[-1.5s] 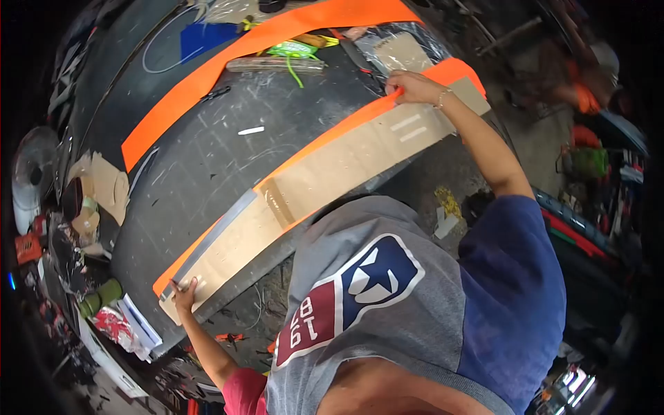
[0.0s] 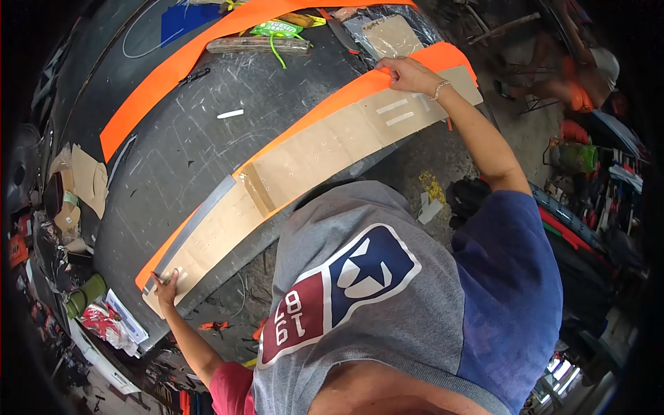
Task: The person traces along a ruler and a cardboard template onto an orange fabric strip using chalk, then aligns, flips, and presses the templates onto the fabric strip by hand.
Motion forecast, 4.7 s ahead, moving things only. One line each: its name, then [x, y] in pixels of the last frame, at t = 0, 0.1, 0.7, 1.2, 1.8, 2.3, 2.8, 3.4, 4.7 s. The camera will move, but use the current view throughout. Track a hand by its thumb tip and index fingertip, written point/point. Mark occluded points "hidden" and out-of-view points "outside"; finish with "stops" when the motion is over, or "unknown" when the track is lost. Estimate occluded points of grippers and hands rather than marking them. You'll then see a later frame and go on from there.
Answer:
orange fabric strip: [301, 123] [300, 121] [285, 129] [245, 151] [258, 142] [300, 114] [310, 112] [311, 107] [332, 157]
right hand: [394, 81]/[386, 71] [395, 81]/[385, 70] [370, 82]/[359, 75] [369, 80]/[368, 75] [392, 94]/[389, 77] [412, 89]/[412, 82] [453, 64]/[456, 60] [459, 61]/[458, 61] [446, 50]/[448, 50]

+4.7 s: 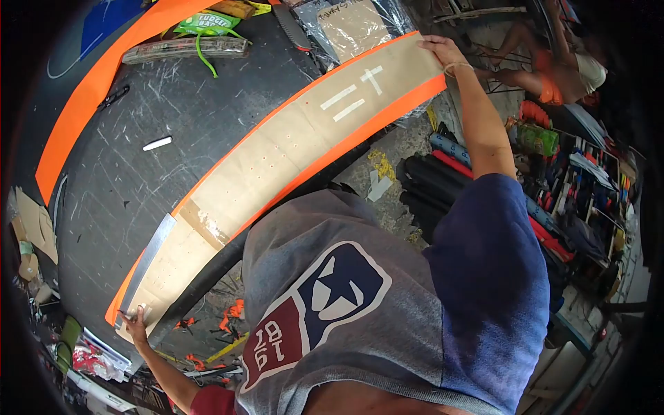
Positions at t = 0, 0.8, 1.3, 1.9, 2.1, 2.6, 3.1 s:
long cardboard template: [234, 192] [226, 199] [228, 198] [222, 203] [222, 202] [225, 185] [209, 214]
orange fabric strip: [278, 197] [258, 212] [261, 209] [258, 212] [265, 202] [191, 379] [191, 379]
right hand: [418, 42]/[418, 41] [418, 41]/[419, 39] [417, 40]/[420, 40] [419, 41]/[419, 39] [418, 40]/[420, 38] [235, 146]/[228, 138] [198, 257]/[182, 256]

